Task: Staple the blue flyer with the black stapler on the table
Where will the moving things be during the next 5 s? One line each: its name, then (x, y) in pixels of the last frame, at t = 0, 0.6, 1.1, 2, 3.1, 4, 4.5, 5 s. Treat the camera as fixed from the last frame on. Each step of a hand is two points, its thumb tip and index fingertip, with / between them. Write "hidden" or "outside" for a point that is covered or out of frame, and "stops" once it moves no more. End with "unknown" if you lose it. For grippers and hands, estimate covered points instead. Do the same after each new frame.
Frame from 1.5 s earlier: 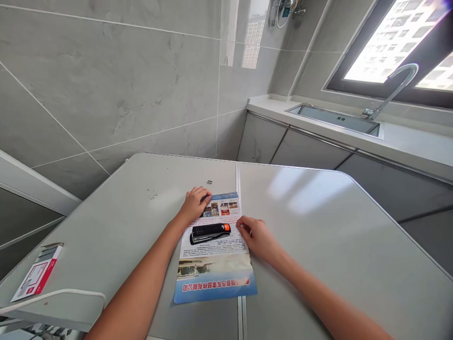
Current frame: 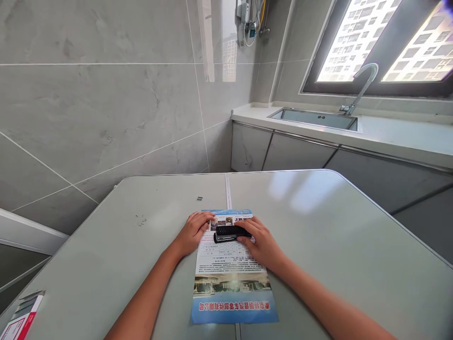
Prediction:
black stapler with orange end: (234, 232) (233, 232) (234, 234) (241, 228) (232, 245) (239, 243) stops
small strip of staples: (200, 198) (200, 198) (200, 198) (200, 198) (200, 198) (200, 198) (197, 206) (193, 217)
left hand: (208, 224)/(216, 222) (217, 243)/(216, 236) (217, 243)/(218, 235) (202, 217)/(208, 210) (215, 241)/(213, 236) (187, 216)/(196, 212) (195, 208)/(202, 204) (195, 220)/(197, 213)
right hand: (240, 235)/(233, 226) (241, 235)/(248, 234) (235, 237)/(231, 227) (249, 233)/(241, 225) (225, 261)/(213, 245) (271, 208)/(266, 200) (269, 208)/(264, 201) (256, 231)/(250, 226)

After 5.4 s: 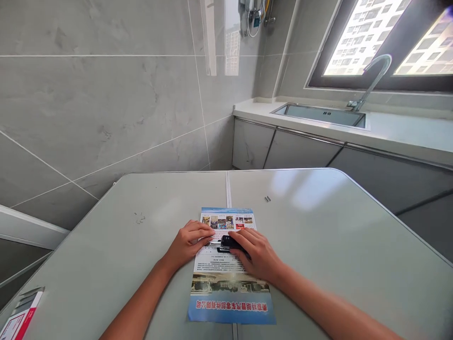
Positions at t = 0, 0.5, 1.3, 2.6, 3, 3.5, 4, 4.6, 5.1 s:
black stapler with orange end: (237, 246) (236, 247) (236, 248) (274, 210) (273, 213) (237, 242) (273, 211) (270, 216) (270, 216)
blue printed flyer: (230, 261) (230, 261) (230, 261) (229, 261) (229, 261) (229, 261) (231, 271) stops
left hand: (211, 239)/(216, 235) (216, 249)/(220, 248) (205, 245)/(211, 247) (217, 248)/(218, 225) (217, 248)/(219, 225) (211, 237)/(218, 225) (211, 248)/(216, 233) stops
right hand: (233, 249)/(228, 235) (233, 250)/(229, 238) (235, 251)/(230, 238) (271, 209)/(268, 201) (267, 212)/(263, 205) (239, 247)/(229, 231) (270, 211)/(265, 203) (264, 217)/(252, 208) (265, 218)/(251, 210)

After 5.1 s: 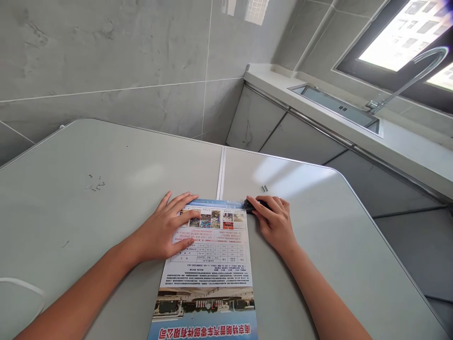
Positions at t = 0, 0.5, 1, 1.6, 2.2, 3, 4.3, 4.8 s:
black stapler with orange end: (261, 206) (261, 206) (261, 206) (260, 207) (262, 205) (223, 229) (272, 237) (272, 237)
blue printed flyer: (209, 264) (209, 264) (209, 265) (208, 265) (208, 266) (211, 262) (267, 259) (267, 259)
left hand: (191, 238)/(201, 219) (191, 239)/(200, 220) (192, 239)/(201, 220) (192, 239)/(201, 220) (192, 239)/(201, 219) (192, 245)/(198, 215) (135, 175)/(164, 176) (131, 173)/(146, 185)
right hand: (260, 210)/(247, 198) (259, 209)/(248, 197) (259, 209)/(247, 199) (258, 209)/(245, 199) (261, 208)/(254, 190) (233, 236)/(227, 226) (300, 197)/(309, 211) (303, 201)/(320, 214)

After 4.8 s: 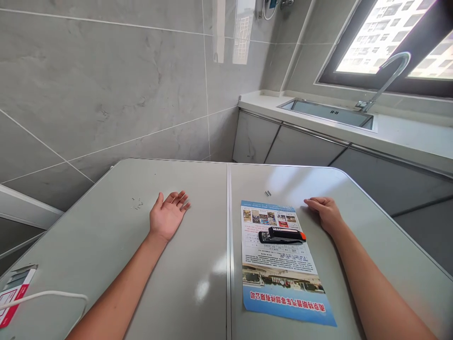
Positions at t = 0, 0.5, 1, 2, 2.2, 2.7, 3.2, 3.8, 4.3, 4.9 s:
black stapler with orange end: (282, 235) (282, 235) (282, 235) (271, 251) (256, 259) (231, 269) (198, 260) (193, 257) stops
blue printed flyer: (280, 257) (280, 257) (280, 257) (276, 277) (261, 282) (232, 286) (194, 282) (190, 279) (189, 281) (187, 285)
left hand: (164, 191)/(174, 199) (169, 196)/(162, 214) (174, 196)/(164, 213) (176, 198)/(166, 214) (176, 197)/(166, 214) (210, 228)/(212, 229) (188, 218)/(193, 223) (211, 224)/(223, 217) (209, 225)/(221, 219) (210, 222)/(217, 216)
right hand: (304, 200)/(323, 210) (300, 200)/(320, 208) (299, 200)/(319, 208) (277, 261)/(264, 253) (263, 269)/(249, 260) (239, 275)/(223, 269) (201, 268)/(197, 257) (195, 267)/(195, 258) (196, 265)/(192, 256) (190, 274)/(187, 255)

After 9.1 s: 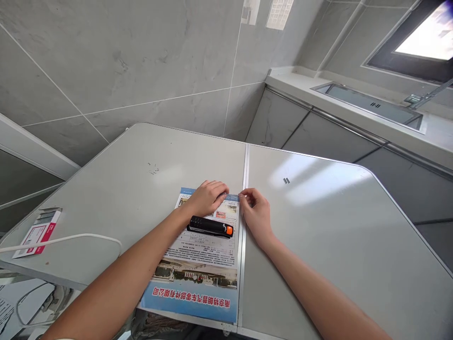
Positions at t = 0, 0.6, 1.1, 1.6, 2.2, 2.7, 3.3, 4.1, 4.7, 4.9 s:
small strip of staples: (287, 180) (287, 180) (287, 180) (287, 180) (287, 180) (287, 180) (287, 180) (287, 180) (286, 180) (295, 188)
left hand: (225, 195)/(228, 196) (225, 195)/(228, 196) (225, 196)/(228, 197) (225, 196)/(228, 197) (225, 196)/(229, 197) (225, 196)/(228, 197) (222, 194)/(225, 195) (209, 183)/(213, 184) (216, 185)/(218, 189) (217, 186)/(219, 190)
right hand: (242, 196)/(241, 198) (242, 197)/(238, 196) (241, 197)/(236, 196) (242, 197)/(235, 198) (242, 197)/(237, 198) (244, 197)/(238, 197) (250, 198)/(242, 196) (261, 194)/(257, 193) (287, 182)/(286, 183) (288, 185)/(286, 185)

